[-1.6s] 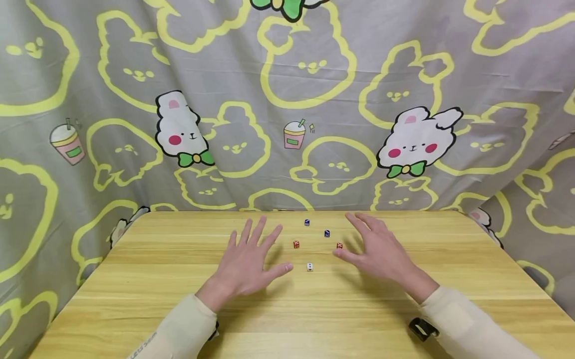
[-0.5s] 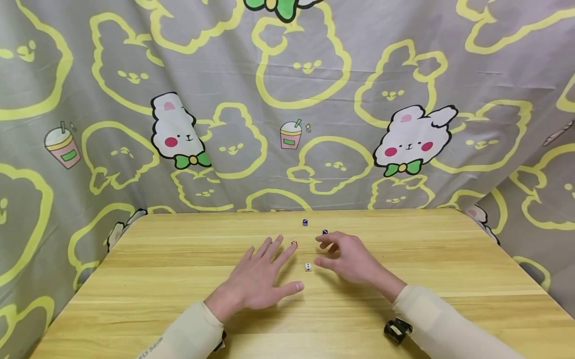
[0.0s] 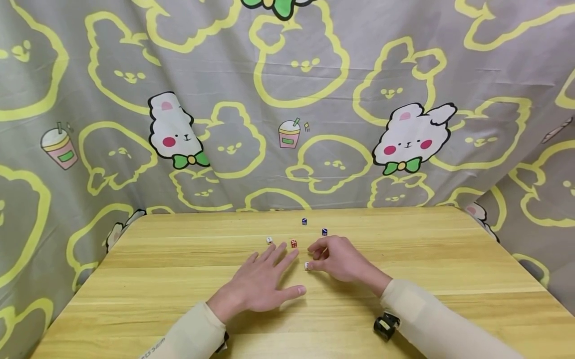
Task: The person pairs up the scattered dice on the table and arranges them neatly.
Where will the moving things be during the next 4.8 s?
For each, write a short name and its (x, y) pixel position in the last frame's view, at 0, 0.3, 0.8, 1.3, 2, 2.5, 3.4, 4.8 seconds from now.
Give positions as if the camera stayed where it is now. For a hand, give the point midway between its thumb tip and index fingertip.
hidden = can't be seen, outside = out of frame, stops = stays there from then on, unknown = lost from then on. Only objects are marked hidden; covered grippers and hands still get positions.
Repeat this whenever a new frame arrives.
white die: (306, 265) (306, 265) (307, 265) (309, 270) (311, 279) (311, 286) (310, 296) (312, 297)
right hand: (308, 261) (307, 265) (307, 271) (309, 276) (311, 286) (312, 295) (312, 305) (312, 306)

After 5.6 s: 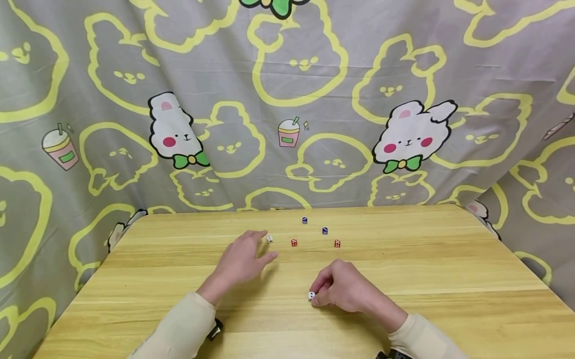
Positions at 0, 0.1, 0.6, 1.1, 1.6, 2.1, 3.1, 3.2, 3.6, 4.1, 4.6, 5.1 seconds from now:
white die: (270, 238) (270, 238) (270, 238) (270, 238) (270, 238) (269, 239) (269, 240) (269, 240) (269, 246) (272, 253) (276, 262) (283, 271)
left hand: (270, 243) (270, 241) (267, 234) (267, 235) (268, 239) (270, 242) (269, 244) (269, 245) (270, 249) (272, 258) (276, 268) (283, 277)

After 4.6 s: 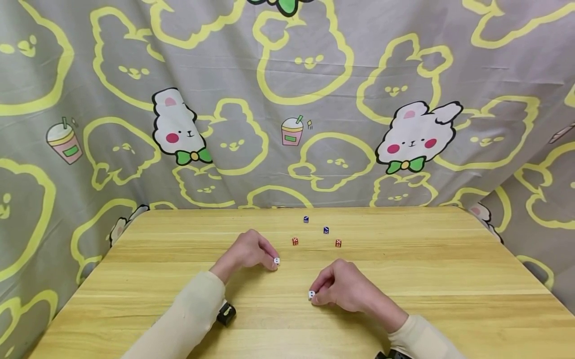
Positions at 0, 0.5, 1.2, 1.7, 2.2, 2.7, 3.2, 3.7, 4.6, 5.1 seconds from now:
white die: (277, 260) (283, 269) (291, 279) (299, 287) (305, 291) stops
left hand: (277, 267) (284, 275) (292, 285) (300, 293) (304, 297) stops

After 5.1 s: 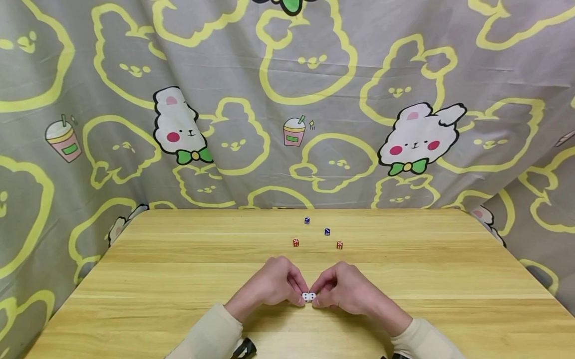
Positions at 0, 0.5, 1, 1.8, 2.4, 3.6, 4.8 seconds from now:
right hand: (312, 304) (313, 304) (312, 302) (327, 263) (340, 243) (342, 245) (341, 250)

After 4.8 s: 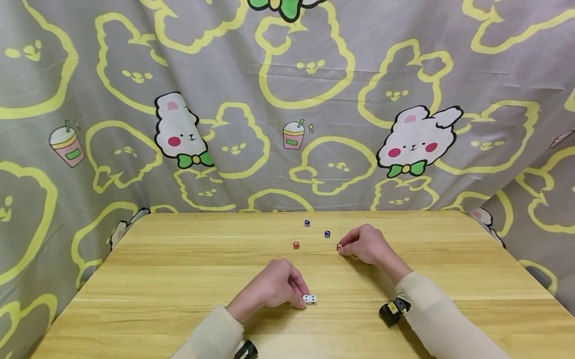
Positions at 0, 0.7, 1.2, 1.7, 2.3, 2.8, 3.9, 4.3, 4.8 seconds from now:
red die: (340, 246) (339, 246) (336, 248) (331, 252) (324, 259) (320, 265) (314, 277) stops
right hand: (341, 252) (340, 252) (337, 253) (331, 257) (324, 265) (320, 270) (315, 283) stops

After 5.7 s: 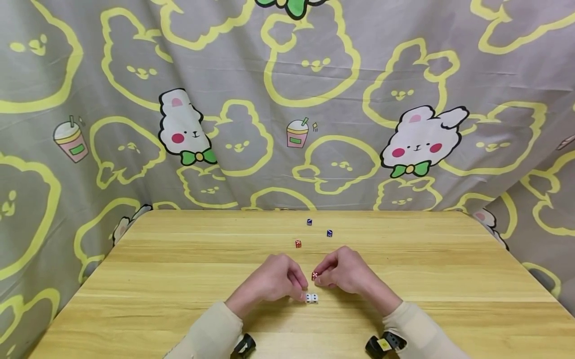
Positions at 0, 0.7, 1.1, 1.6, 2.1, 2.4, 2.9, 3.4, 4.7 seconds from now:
left hand: (306, 299) (302, 276) (298, 262) (294, 248) (294, 242) (296, 243) (298, 244) (300, 246) (297, 253)

